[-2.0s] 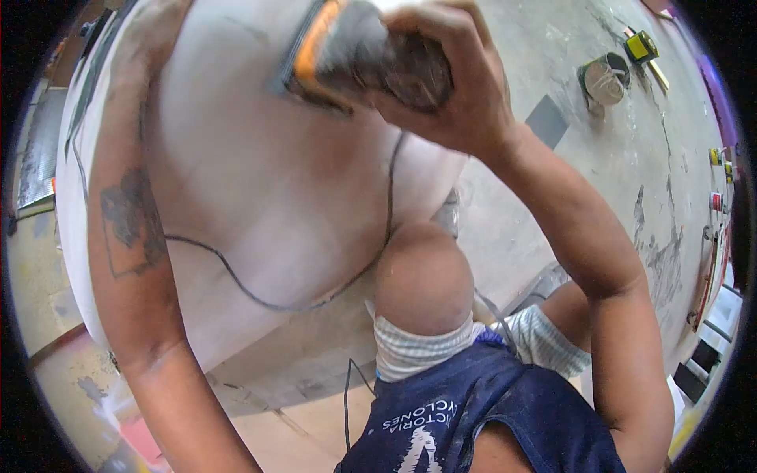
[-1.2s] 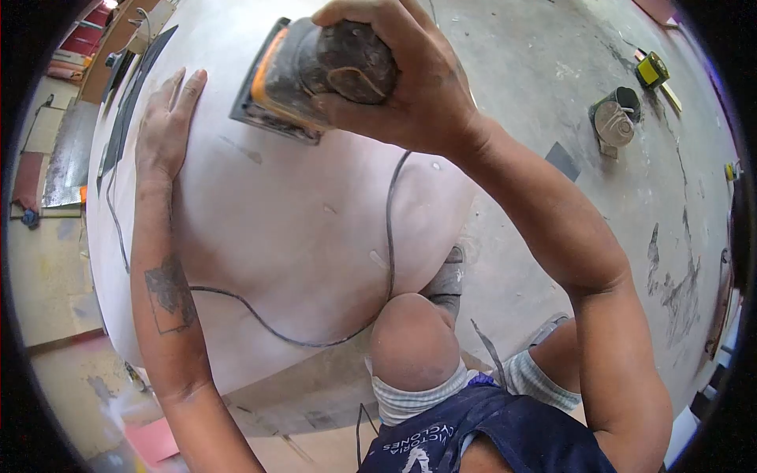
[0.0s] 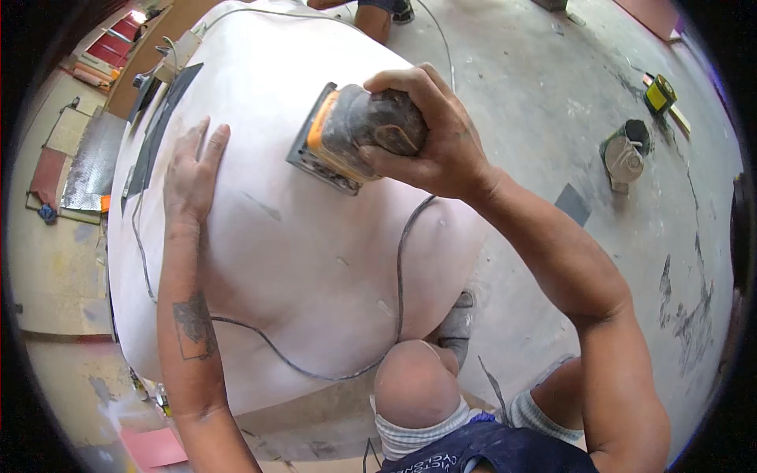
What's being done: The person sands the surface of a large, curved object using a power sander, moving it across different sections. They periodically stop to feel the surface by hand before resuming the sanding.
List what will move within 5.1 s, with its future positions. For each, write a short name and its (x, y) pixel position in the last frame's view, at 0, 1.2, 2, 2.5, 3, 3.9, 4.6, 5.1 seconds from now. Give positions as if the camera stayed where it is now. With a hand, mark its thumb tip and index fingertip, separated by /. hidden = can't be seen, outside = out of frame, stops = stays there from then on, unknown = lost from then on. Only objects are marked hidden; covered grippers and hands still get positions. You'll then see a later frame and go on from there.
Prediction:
orange and gray corded power sander: (352, 132) (297, 100) (266, 221) (268, 99) (277, 187) (191, 195) (211, 266) (182, 218)
left hand: (222, 126)/(198, 118) (224, 129)/(203, 122) (216, 134)/(207, 123) (200, 131)/(192, 118) (182, 228)/(162, 201) (172, 240)/(152, 217) (174, 239)/(153, 216) unknown
right hand: (367, 153)/(370, 90) (304, 93)/(309, 32) (305, 252)/(265, 181) (255, 97)/(283, 28) (305, 202)/(286, 115) (189, 197)/(179, 126) (249, 287)/(191, 255) (178, 218)/(155, 160)

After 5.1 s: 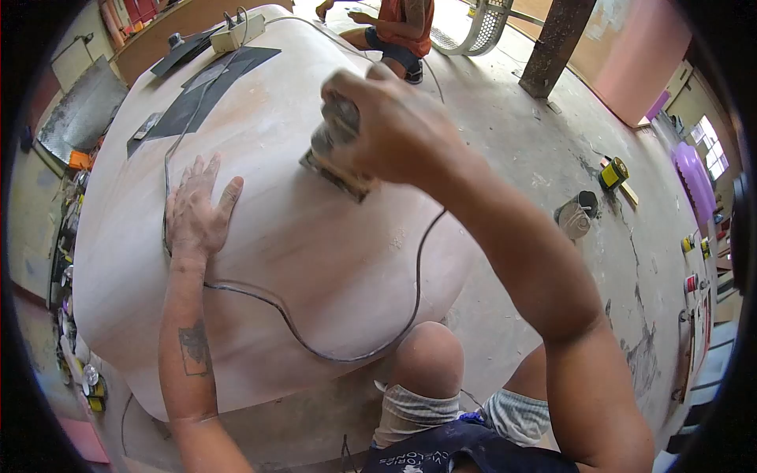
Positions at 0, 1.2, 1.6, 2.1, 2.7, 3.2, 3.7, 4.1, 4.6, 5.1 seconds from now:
orange and gray corded power sander: (337, 148) (391, 161) (428, 174) (432, 110) (466, 179) (457, 205) (447, 209) (443, 220) (436, 248) (442, 244)
right hand: (340, 144)/(334, 92) (405, 182)/(412, 125) (438, 200)/(463, 140) (441, 113)/(452, 78) (470, 196)/(463, 153) (468, 220)/(456, 178) (458, 225)/(453, 180) (451, 233)/(448, 188) (448, 267)/(441, 224) (452, 258)/(450, 214)

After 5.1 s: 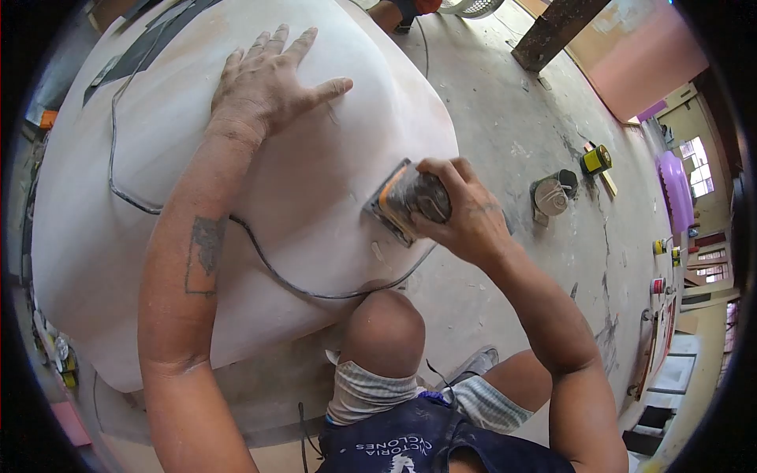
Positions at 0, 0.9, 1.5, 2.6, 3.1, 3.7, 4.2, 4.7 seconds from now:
orange and gray corded power sander: (409, 201) (420, 167) (432, 217) (382, 239) (419, 232) (459, 160) (448, 132) (447, 162)
right hand: (420, 219)/(422, 167) (437, 188)/(433, 138) (444, 236)/(449, 189) (398, 263)/(392, 211) (423, 258)/(431, 206) (475, 178)/(471, 132) (463, 142)/(452, 100) (459, 183)/(445, 136)

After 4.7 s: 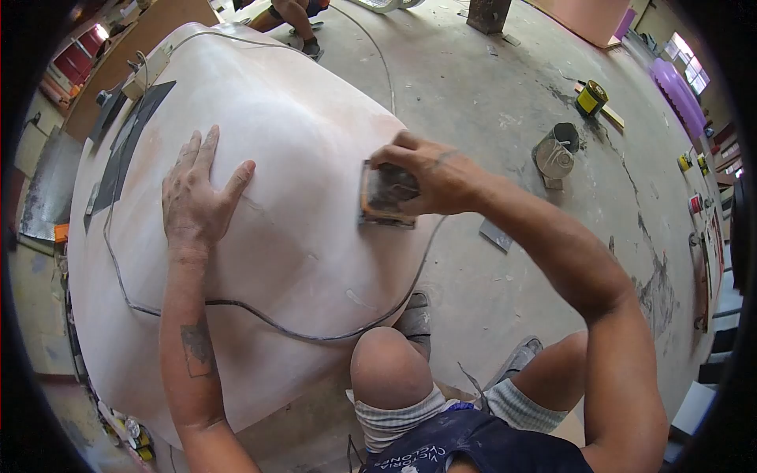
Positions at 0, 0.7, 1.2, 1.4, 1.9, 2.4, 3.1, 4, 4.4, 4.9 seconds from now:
orange and gray corded power sander: (387, 192) (361, 195) (363, 208) (396, 194) (395, 149) (358, 142) (359, 126) (363, 133) (363, 138) (374, 149)
right hand: (407, 208)/(375, 166) (383, 210)/(351, 164) (379, 221)/(354, 174) (416, 207)/(396, 162) (401, 151)/(383, 121) (363, 143)/(346, 111) (362, 122)/(341, 96) (367, 134)/(344, 105) (366, 138)/(345, 107) (373, 148)/(356, 116)

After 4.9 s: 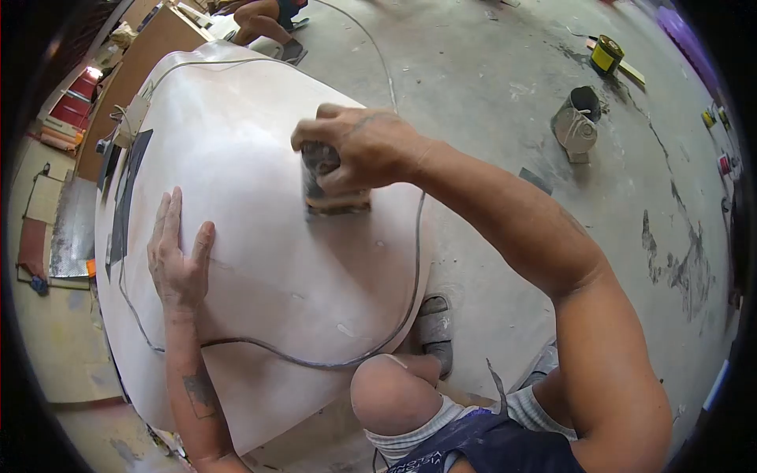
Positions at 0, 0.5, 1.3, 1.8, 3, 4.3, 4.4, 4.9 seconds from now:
orange and gray corded power sander: (332, 180) (378, 285) (423, 276) (436, 253) (454, 243) (455, 279) (459, 274) (454, 237)
right hand: (328, 180)/(307, 145) (394, 316)/(368, 267) (429, 296)/(439, 253) (442, 276)/(451, 233) (451, 271)/(476, 217) (456, 314)/(471, 273) (458, 307)/(474, 269) (454, 265)/(466, 217)

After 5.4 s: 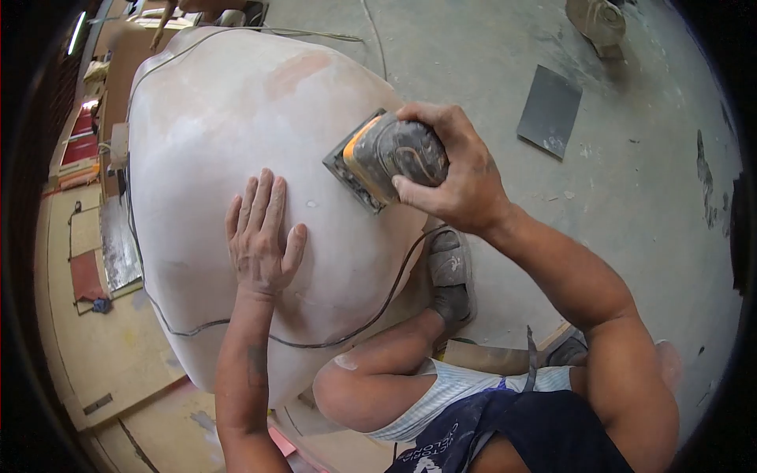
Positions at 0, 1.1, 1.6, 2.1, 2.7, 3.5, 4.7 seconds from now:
orange and gray corded power sander: (384, 157) (337, 334) (331, 332) (405, 255) (435, 191) (434, 197) (436, 164)
left hand: (297, 225)/(275, 180) (277, 218)/(271, 188) (268, 216)/(265, 189) (301, 210)/(278, 171) (306, 209)/(274, 171) stops
right hand: (402, 184)/(399, 115) (370, 359)/(326, 356) (356, 358)/(318, 350) (408, 288)/(421, 237) (442, 215)/(455, 162) (444, 225)/(456, 174) (449, 178)/(461, 132)

